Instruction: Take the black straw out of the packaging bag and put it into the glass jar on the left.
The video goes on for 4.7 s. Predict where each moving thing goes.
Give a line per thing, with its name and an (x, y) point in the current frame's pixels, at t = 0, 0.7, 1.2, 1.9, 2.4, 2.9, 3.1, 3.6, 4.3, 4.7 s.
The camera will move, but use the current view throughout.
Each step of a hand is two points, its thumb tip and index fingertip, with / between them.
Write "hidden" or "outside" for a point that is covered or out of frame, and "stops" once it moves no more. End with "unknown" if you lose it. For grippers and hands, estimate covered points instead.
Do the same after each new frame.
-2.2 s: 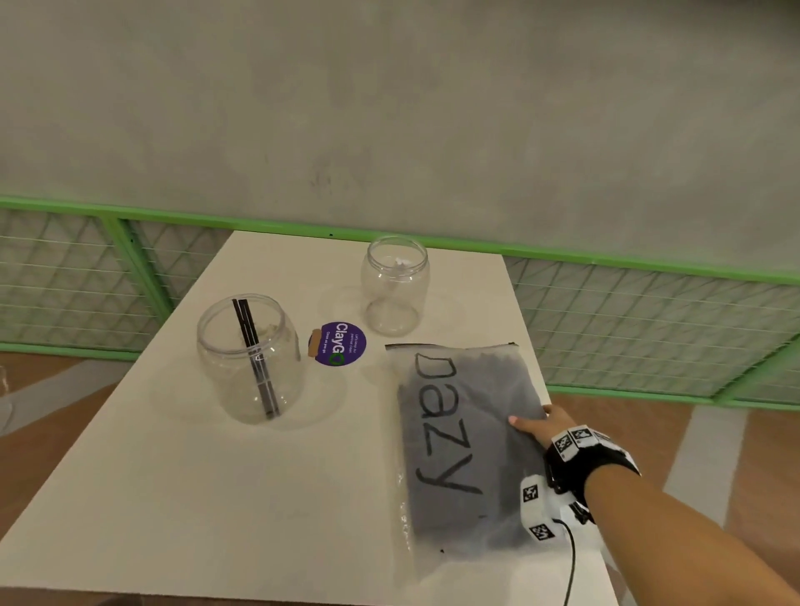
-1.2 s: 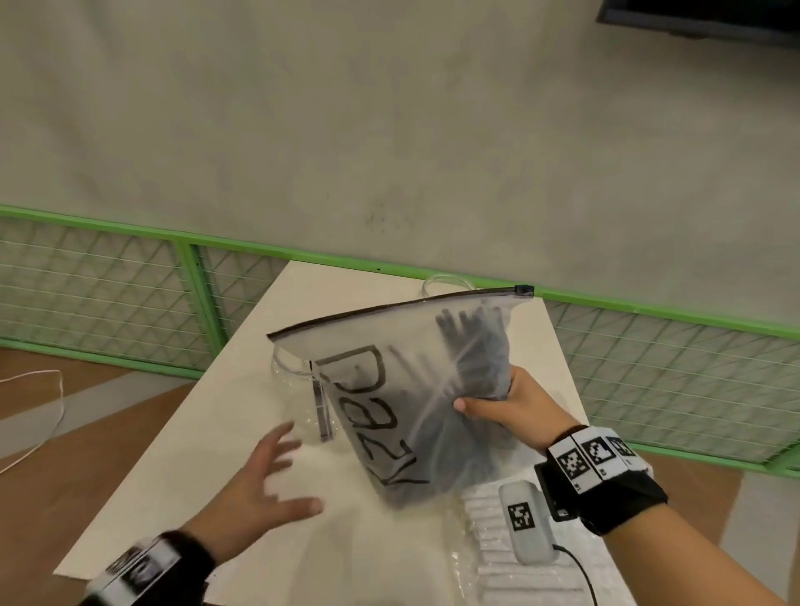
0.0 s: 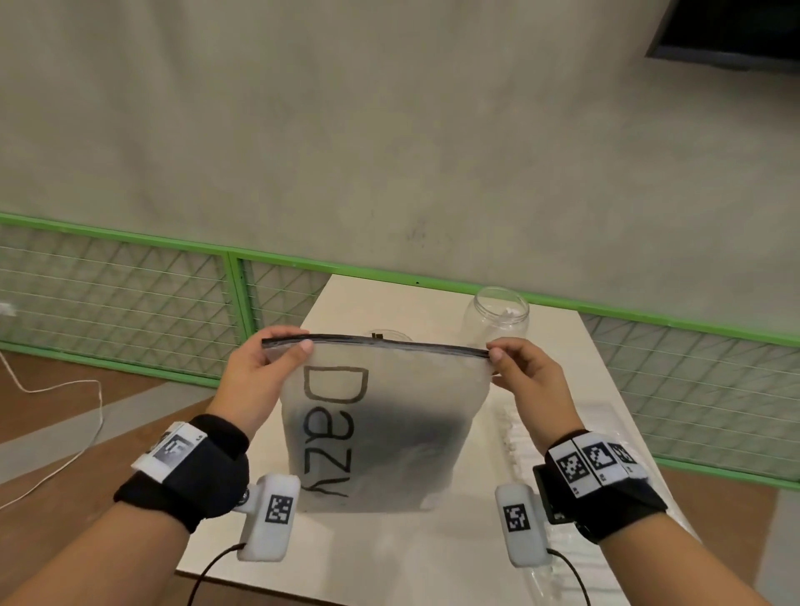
frosted Dazy zip bag of black straws: (381, 422) (391, 421) (418, 413) (412, 410) (414, 431) (432, 449) (441, 452) (449, 441) (427, 440) (423, 447)
left hand: (316, 343)/(309, 332) (496, 350)/(492, 345) (351, 323)/(352, 326) (361, 368)/(369, 359) (371, 411)/(371, 411) (442, 486)/(451, 371) (446, 478)/(448, 383) (437, 465)/(444, 391) (411, 453)/(401, 385) (443, 465)/(403, 373)
right hand: (489, 353)/(487, 349) (495, 354)/(502, 335) (526, 340)/(536, 336) (521, 335)/(520, 332) (489, 413)/(482, 403) (478, 459)/(479, 451) (467, 486)/(471, 476) (447, 472)/(494, 383) (432, 486)/(437, 410) (447, 459)/(443, 408)

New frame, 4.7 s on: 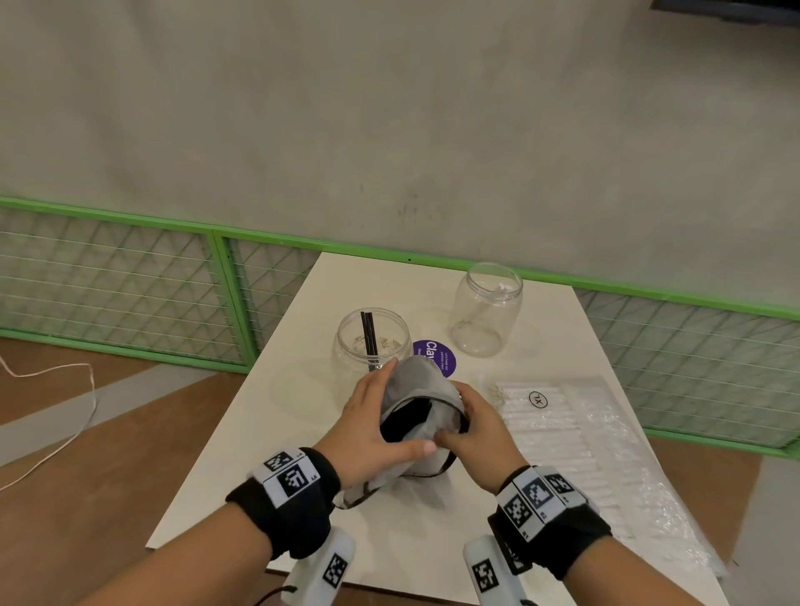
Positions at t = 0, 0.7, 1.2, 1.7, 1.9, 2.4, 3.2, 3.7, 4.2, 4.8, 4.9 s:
frosted Dazy zip bag of black straws: (412, 427) (397, 419) (394, 432) (394, 440) (394, 450) (394, 450) (390, 437) (390, 437) (379, 430) (384, 428) (378, 422)
left hand: (432, 445)/(392, 352) (404, 422)/(362, 344) (397, 440)/(391, 369) (414, 424)/(400, 402) (403, 408)/(388, 408) (375, 402)/(369, 399) (334, 394)/(336, 403) (368, 443)/(348, 404) (313, 453)/(318, 447) (379, 424)/(374, 364) (368, 411)/(367, 359)
right hand: (438, 438)/(433, 387) (388, 428)/(424, 348) (416, 435)/(416, 385) (417, 441)/(415, 372) (430, 451)/(426, 378) (444, 444)/(434, 423) (439, 429)/(434, 412) (434, 425)/(434, 415) (420, 432)/(423, 422) (411, 430)/(410, 414) (405, 422)/(403, 409)

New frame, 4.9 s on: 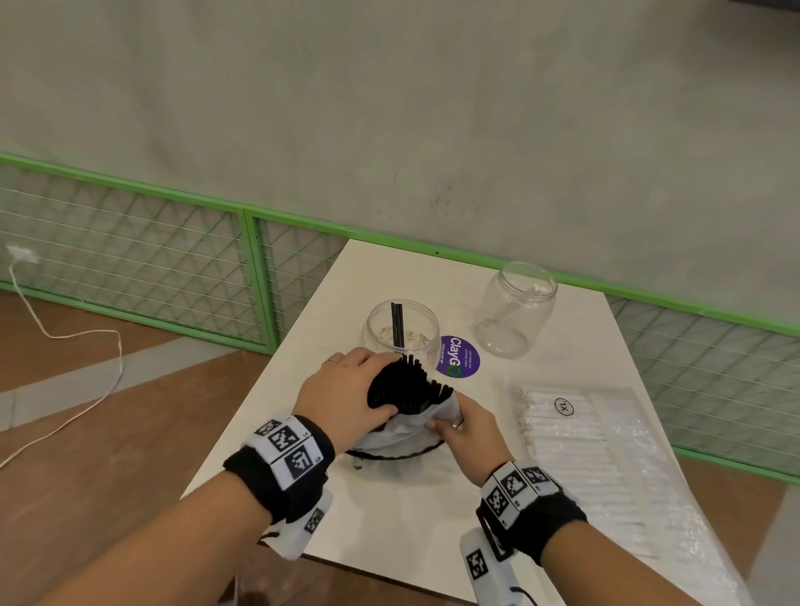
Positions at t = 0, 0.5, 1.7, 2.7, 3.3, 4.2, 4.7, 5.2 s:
frosted Dazy zip bag of black straws: (405, 416) (393, 414) (389, 417) (385, 420) (381, 420) (370, 435) (367, 440) (365, 450)
left hand: (397, 405)/(400, 352) (390, 400)/(378, 347) (381, 429)/(363, 325) (342, 385)/(336, 382) (337, 369)/(335, 367) (313, 373)/(315, 385) (318, 376)/(322, 386) (300, 416)/(306, 423)
right hand: (432, 418)/(430, 405) (422, 422)/(417, 412) (407, 416)/(414, 405) (404, 395)/(407, 384) (376, 468)/(407, 373) (388, 421)/(407, 400) (389, 433)/(409, 418) (384, 444)/(395, 425)

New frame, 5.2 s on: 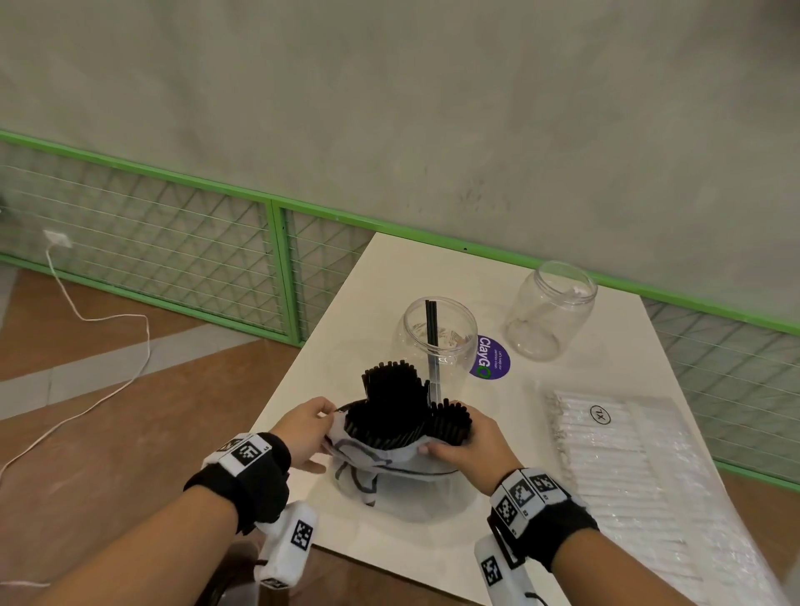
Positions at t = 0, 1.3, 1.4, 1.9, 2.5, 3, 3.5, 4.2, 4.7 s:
frosted Dazy zip bag of black straws: (400, 452) (423, 447) (420, 445) (417, 439) (414, 432) (415, 439) (408, 449) (411, 443) (409, 438)
bunch of black straws: (448, 424) (495, 380) (514, 358) (486, 280) (449, 329) (440, 328) stops
bunch of black straws: hidden hidden hidden hidden hidden hidden (427, 401) (505, 317) (462, 312)
left hand: (334, 413)/(340, 421) (436, 413)/(433, 401) (435, 412)/(432, 399) (426, 406)/(426, 395) (424, 403)/(426, 392) (426, 406)/(428, 392) (411, 404)/(413, 355) (404, 399)/(409, 377) (404, 394)/(411, 373)
right hand: (420, 447)/(432, 428) (486, 356)/(483, 368) (511, 326)/(514, 335) (480, 248)/(478, 256) (437, 306)/(454, 296) (447, 400)/(450, 353) (406, 425)/(404, 403) (495, 287)/(489, 286) (450, 288)/(455, 283)

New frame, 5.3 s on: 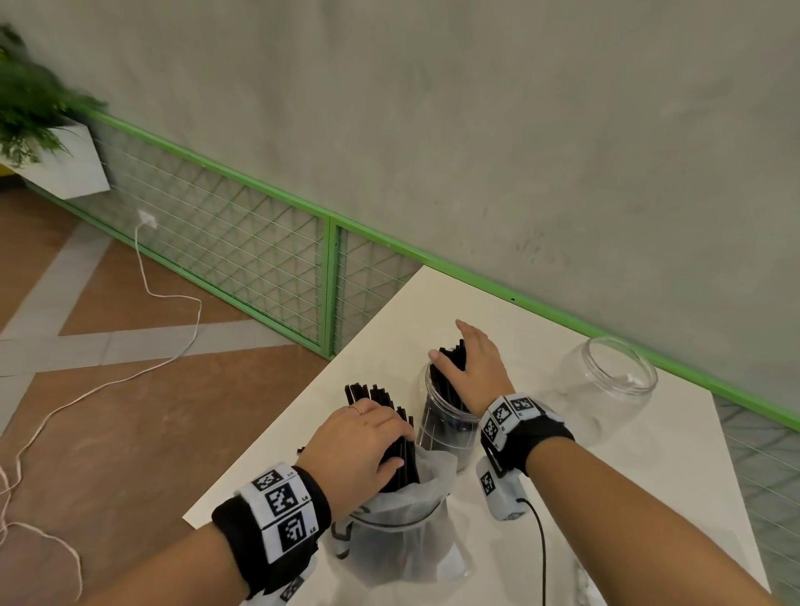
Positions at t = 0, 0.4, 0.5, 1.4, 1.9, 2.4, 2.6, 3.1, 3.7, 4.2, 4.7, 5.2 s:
frosted Dazy zip bag of black straws: (398, 506) (395, 504) (395, 504) (395, 504) (396, 506) (395, 509) (394, 509) (386, 520) (389, 521) (385, 526) (387, 499) (390, 505)
left hand: (402, 460)/(416, 438) (400, 462)/(414, 440) (399, 464)/(413, 443) (398, 459)/(413, 440) (397, 464)/(413, 445) (396, 463)/(412, 444) (399, 467)/(413, 447) (386, 467)/(400, 444) (396, 466)/(392, 392) (401, 475)/(390, 396) (398, 467)/(391, 384) (412, 484)/(420, 416)
right hand: (430, 352)/(459, 320) (419, 367)/(440, 339) (416, 370)/(438, 349) (462, 340)/(476, 314) (471, 371)/(456, 351) (490, 371)/(484, 355) (508, 386)/(512, 361) (422, 474)/(429, 451) (445, 497)/(438, 495) (395, 529)/(424, 471) (386, 496)/(405, 454) (382, 506)/(403, 446)

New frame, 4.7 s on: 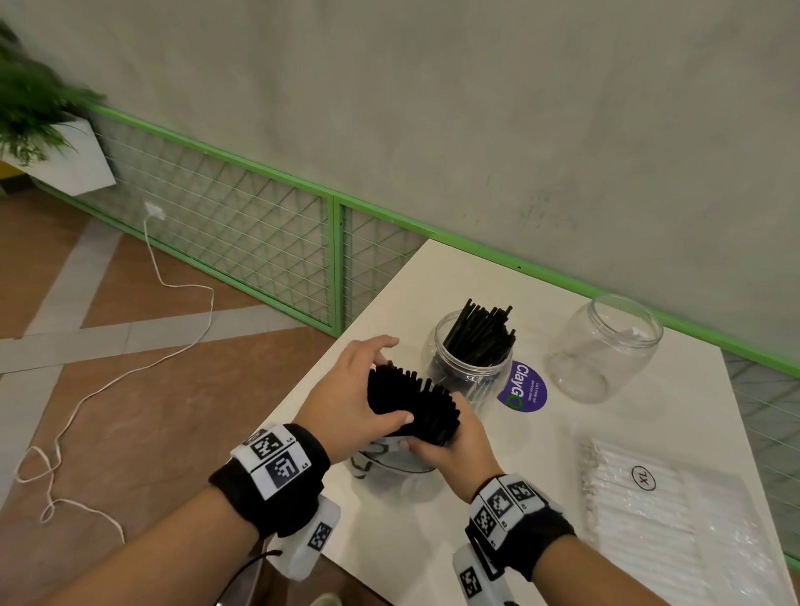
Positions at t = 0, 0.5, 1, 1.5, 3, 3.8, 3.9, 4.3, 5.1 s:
frosted Dazy zip bag of black straws: (402, 444) (405, 450) (397, 445) (403, 445) (414, 432) (409, 432) (408, 433) (413, 436) (398, 442)
bunch of black straws: hidden hidden (438, 401) (445, 396) (465, 332) (454, 342) (456, 342) (464, 339) (464, 339)
left hand: (411, 415)/(401, 339) (425, 430)/(430, 369) (423, 402)/(428, 378) (407, 393)/(414, 380) (416, 377)/(421, 369) (414, 378)/(419, 369) (415, 378)/(420, 369) (416, 379)/(422, 370) (405, 369)/(397, 332)
right hand: (402, 443)/(417, 404) (399, 451)/(415, 400) (401, 413)/(419, 383) (413, 409)/(437, 386) (486, 290)/(493, 272) (449, 314)/(453, 301) (454, 313)/(456, 301) (463, 330)/(458, 311) (394, 414)/(406, 398)

